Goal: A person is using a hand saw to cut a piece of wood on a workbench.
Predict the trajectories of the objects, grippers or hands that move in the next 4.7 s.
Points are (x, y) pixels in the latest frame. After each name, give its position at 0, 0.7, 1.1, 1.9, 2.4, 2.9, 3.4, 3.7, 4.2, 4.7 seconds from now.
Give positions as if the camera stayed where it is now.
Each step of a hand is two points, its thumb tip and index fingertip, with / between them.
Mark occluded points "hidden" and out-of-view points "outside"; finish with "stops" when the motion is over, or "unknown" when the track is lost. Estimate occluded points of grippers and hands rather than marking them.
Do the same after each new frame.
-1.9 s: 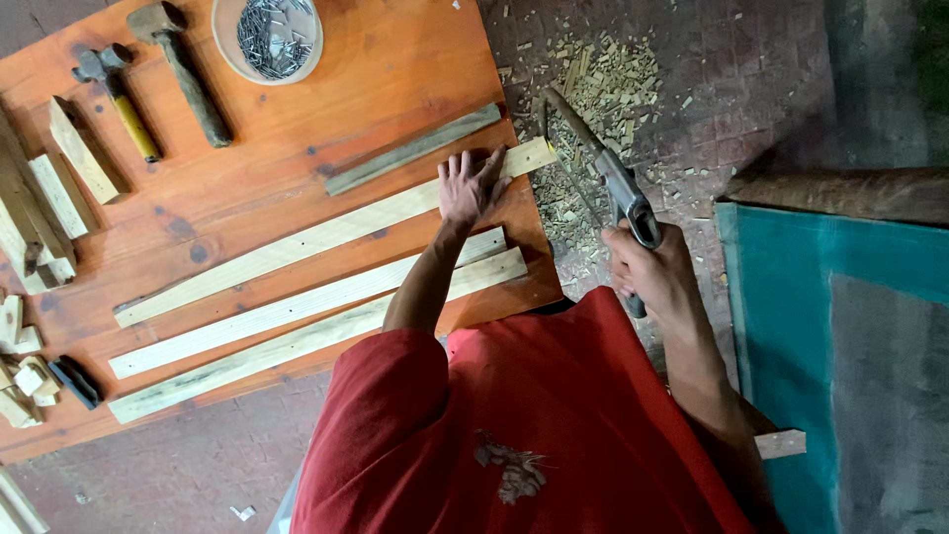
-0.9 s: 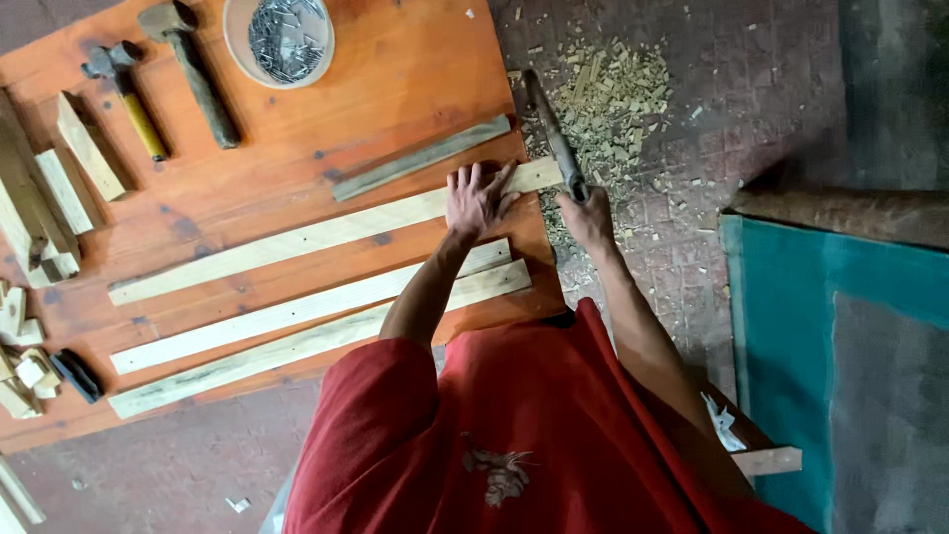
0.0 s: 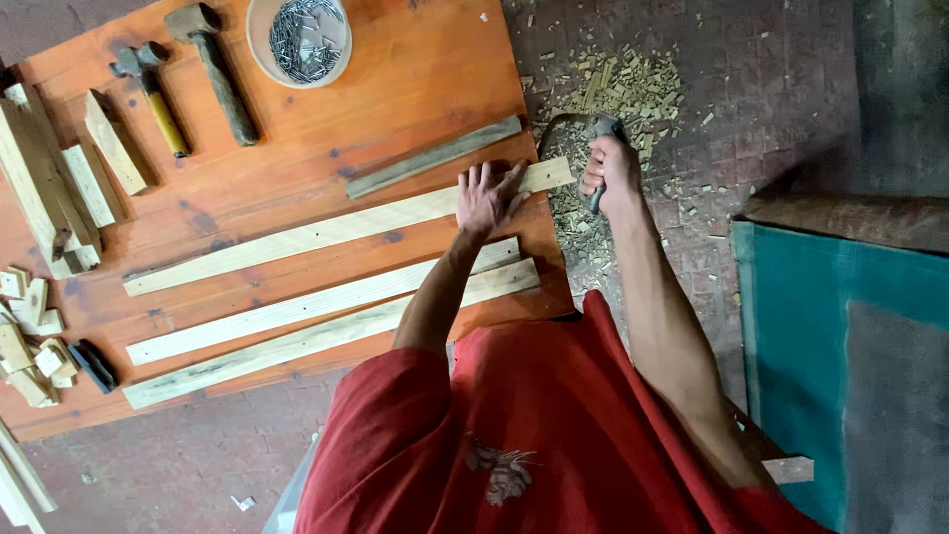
metal hacksaw: (593, 131) (563, 137) (597, 136) (599, 144) (606, 181) (609, 194) (571, 136) (609, 182) (585, 134) (579, 144)
right hand: (588, 143)/(604, 156) (567, 190)/(575, 207) (594, 170)/(602, 199) (597, 183)/(608, 214) (604, 250)/(619, 282) (601, 261)/(610, 296) (567, 188)/(576, 210) (600, 230)/(616, 276) (586, 174)/(586, 196) (574, 193)/(579, 223)

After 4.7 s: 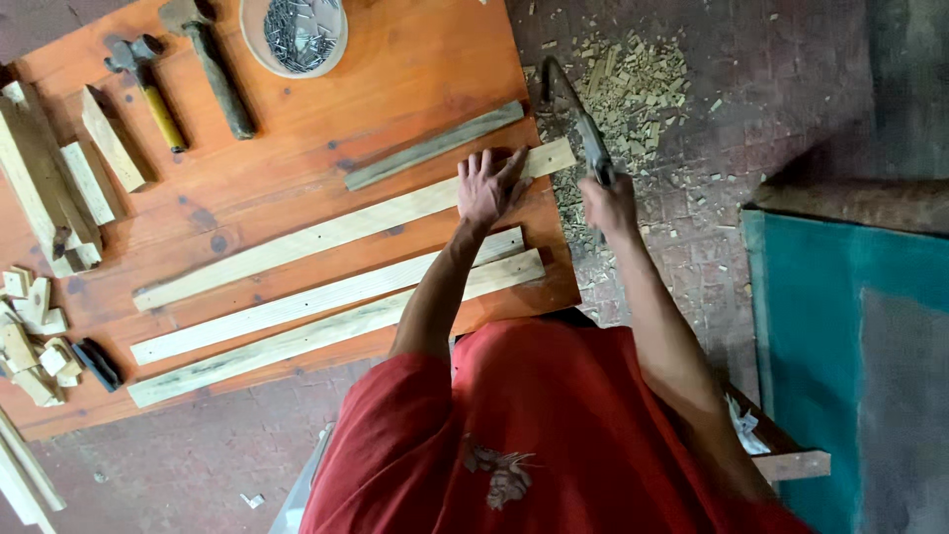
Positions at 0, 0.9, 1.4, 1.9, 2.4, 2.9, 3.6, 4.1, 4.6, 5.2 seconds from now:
metal hacksaw: (584, 128) (579, 118) (581, 113) (597, 119) (602, 158) (603, 192) (598, 115) (587, 110) (583, 131) (601, 164)
right hand: (580, 180)/(585, 211) (576, 168)/(586, 195) (578, 155)/(586, 178) (594, 167)/(607, 188) (600, 237)/(609, 258) (606, 262)/(614, 284) (591, 141)/(598, 170) (572, 125)/(579, 148) (576, 195)/(592, 224) (597, 230)/(616, 271)

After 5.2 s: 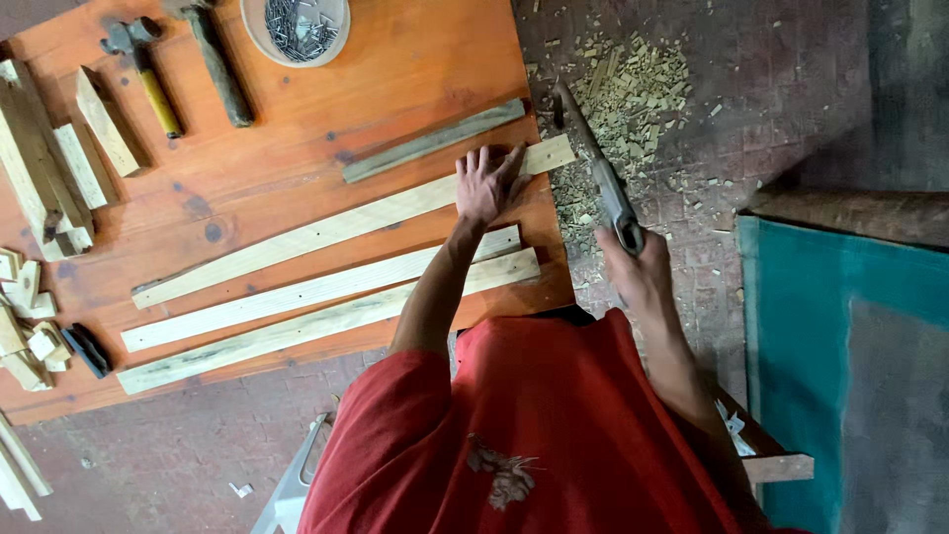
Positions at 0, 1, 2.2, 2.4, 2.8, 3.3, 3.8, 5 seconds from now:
metal hacksaw: (601, 166) (605, 147) (603, 118) (609, 126) (606, 165) (615, 164) (625, 182) (608, 208)
tapered pale wooden slat: (354, 221) (364, 224) (354, 222) (356, 221) (357, 222) (351, 231) (354, 240) (349, 243)
left hand: (523, 181)/(521, 148) (522, 176)/(520, 142) (522, 183)/(521, 152) (523, 180)/(523, 148) (524, 181)/(521, 150) (525, 187)/(521, 157) (519, 206)/(515, 163) (427, 221)/(417, 189)
right hand: (595, 232)/(612, 273) (595, 201)/(606, 231) (601, 139)/(614, 155) (616, 138)/(629, 154) (598, 189)/(607, 206) (611, 223)/(618, 245) (620, 250)/(629, 274) (609, 275)/(626, 298)

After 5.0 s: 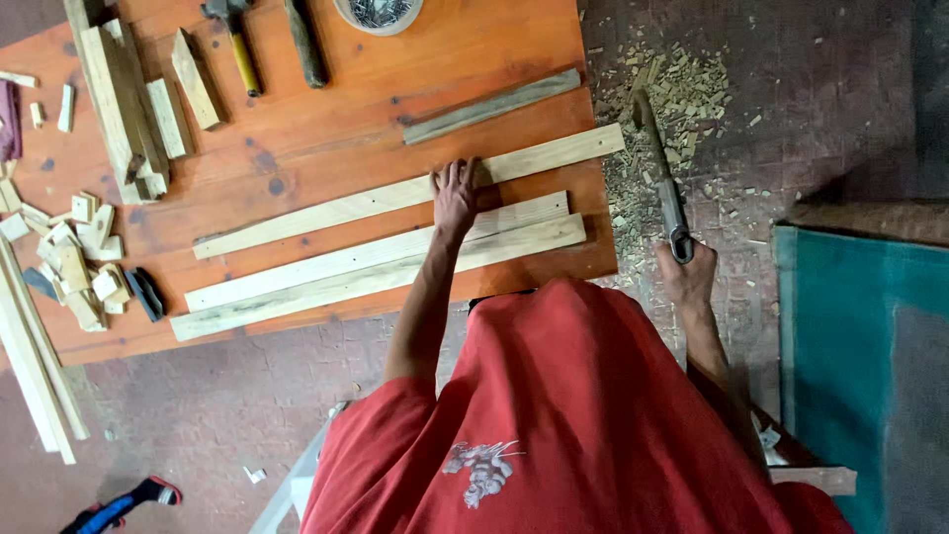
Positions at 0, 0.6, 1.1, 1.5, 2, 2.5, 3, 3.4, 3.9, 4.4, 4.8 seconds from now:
metal hacksaw: (664, 175) (655, 179) (654, 187) (638, 189) (652, 198) (660, 192) (666, 174) (664, 166) (670, 159) stops
tapered pale wooden slat: (409, 193) (370, 177) (369, 159) stops
straight whitish wooden slat: (377, 252) (377, 252) (380, 249) (380, 249) (390, 240) (413, 222) (419, 215) (416, 213) (415, 209) (410, 193) (407, 183)
left hand: (479, 188)/(474, 156) (437, 174)/(438, 147) (475, 229)/(465, 197) (468, 252)/(454, 223) (469, 235)/(468, 209) (491, 226)/(495, 193) (504, 212)/(502, 184) (542, 209)/(529, 173) (577, 182)/(555, 166) (572, 162)/(551, 151) (573, 152)/(553, 147)
right hand: (658, 242)/(673, 266) (643, 242)/(652, 267) (637, 250)/(639, 272) (638, 254)/(650, 276) (640, 252)/(635, 274) (641, 246)/(648, 268) (653, 239)/(656, 258) (651, 241)/(657, 266) (659, 232)/(666, 259) (664, 232)/(670, 254) (665, 228)/(672, 253)

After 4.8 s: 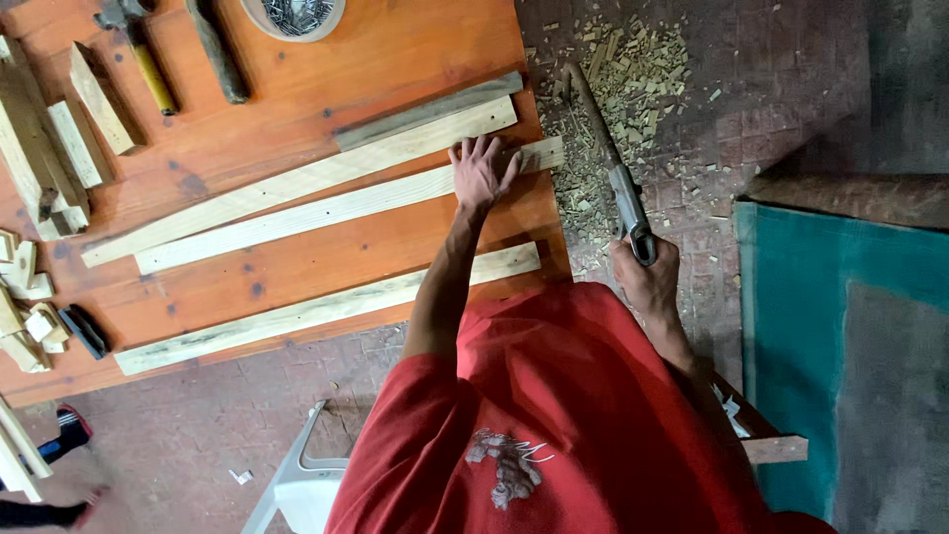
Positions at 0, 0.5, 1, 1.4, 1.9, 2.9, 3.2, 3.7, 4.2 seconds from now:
metal hacksaw: (617, 166) (602, 161) (595, 158) (589, 155) (573, 122) (571, 104) (560, 85) (579, 118) (566, 80)
left hand: (519, 157)/(499, 153) (524, 153)/(496, 136) (517, 154)/(505, 130) (511, 137)/(505, 136) (517, 144)/(504, 138) (530, 136)/(503, 136) (528, 133)/(502, 136) stops
right hand: (614, 245)/(623, 272) (597, 242)/(604, 270) (590, 238)/(598, 265) (585, 234)/(595, 263) (562, 193)/(574, 218) (555, 159)/(572, 199) (553, 128)/(562, 159) (566, 185)/(582, 230) (560, 132)/(563, 159)

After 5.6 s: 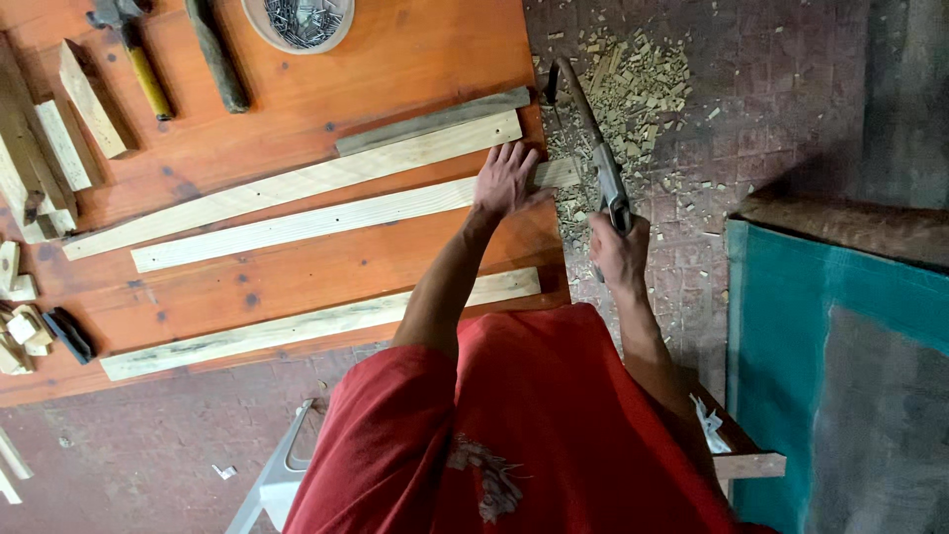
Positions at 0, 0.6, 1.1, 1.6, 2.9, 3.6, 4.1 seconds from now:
metal hacksaw: (601, 148) (605, 174) (625, 193) (630, 204) (615, 172) (625, 173) (612, 177)
right hand: (592, 218)/(598, 242) (595, 252)/(605, 284) (610, 267)/(620, 303) (614, 270)/(622, 313) (598, 238)/(607, 279) (618, 222)/(627, 273) (598, 245)/(614, 292)

